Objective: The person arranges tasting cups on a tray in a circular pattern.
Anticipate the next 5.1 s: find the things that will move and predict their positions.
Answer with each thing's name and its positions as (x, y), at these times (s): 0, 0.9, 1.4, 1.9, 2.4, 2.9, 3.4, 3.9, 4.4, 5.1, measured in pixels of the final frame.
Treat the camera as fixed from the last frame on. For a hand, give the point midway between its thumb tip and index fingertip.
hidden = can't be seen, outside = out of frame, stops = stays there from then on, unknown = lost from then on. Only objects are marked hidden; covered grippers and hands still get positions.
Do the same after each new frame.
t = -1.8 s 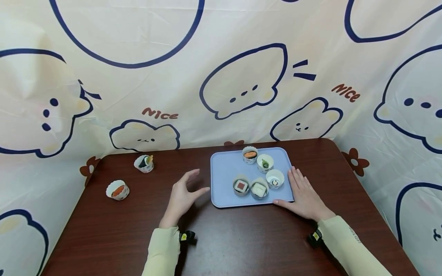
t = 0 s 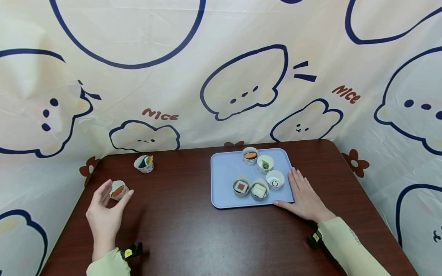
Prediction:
white paper cup with red-orange sushi: (118, 191) (118, 191) (117, 190) (117, 191) (117, 190) (117, 191) (116, 190) (119, 188) (124, 187) (136, 184)
left hand: (115, 184) (107, 187) (108, 189) (109, 190) (110, 189) (110, 190) (109, 189) (111, 187) (117, 187) (131, 184)

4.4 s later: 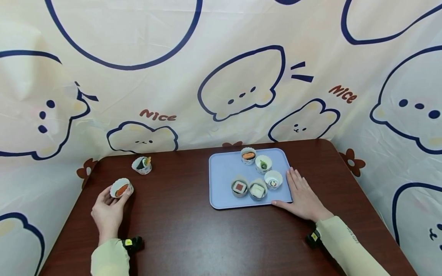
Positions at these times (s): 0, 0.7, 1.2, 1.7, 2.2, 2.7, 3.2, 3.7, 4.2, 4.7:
white paper cup with red-orange sushi: (122, 189) (134, 186) (143, 182) (154, 179) (165, 174) (179, 172) (193, 171) (207, 172) (221, 171) (227, 173)
left hand: (115, 188) (129, 185) (138, 181) (149, 179) (160, 174) (175, 173) (190, 172) (204, 171) (217, 171) (223, 173)

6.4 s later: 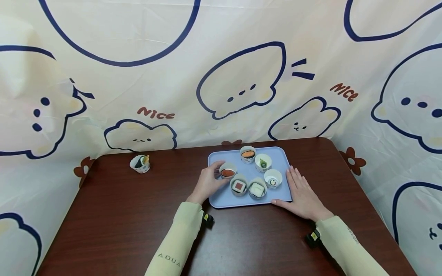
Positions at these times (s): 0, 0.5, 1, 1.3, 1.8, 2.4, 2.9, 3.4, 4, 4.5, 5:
left hand: (224, 170) (221, 172) (219, 172) (219, 171) (216, 171) (185, 163) (157, 158) (137, 154) (130, 157) (133, 160) (133, 161)

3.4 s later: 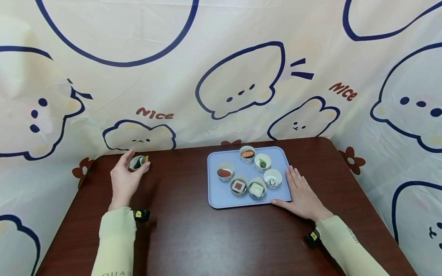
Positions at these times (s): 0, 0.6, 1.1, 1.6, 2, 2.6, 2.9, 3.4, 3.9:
left hand: (136, 155) (129, 157) (132, 161) (132, 162) (132, 162) (134, 165) (133, 164) (137, 161) (141, 160)

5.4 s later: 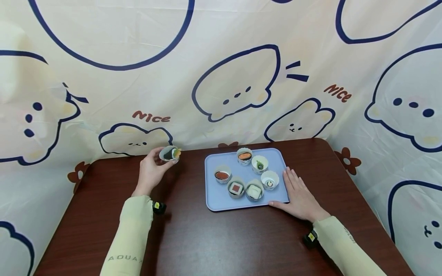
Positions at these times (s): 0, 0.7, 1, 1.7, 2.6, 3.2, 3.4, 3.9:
white paper cup with seaweed hand roll: (170, 154) (196, 153) (206, 153) (215, 159) (228, 160) stops
left hand: (166, 155) (191, 154) (202, 155) (211, 159) (217, 158) (220, 156) (220, 156) (215, 156)

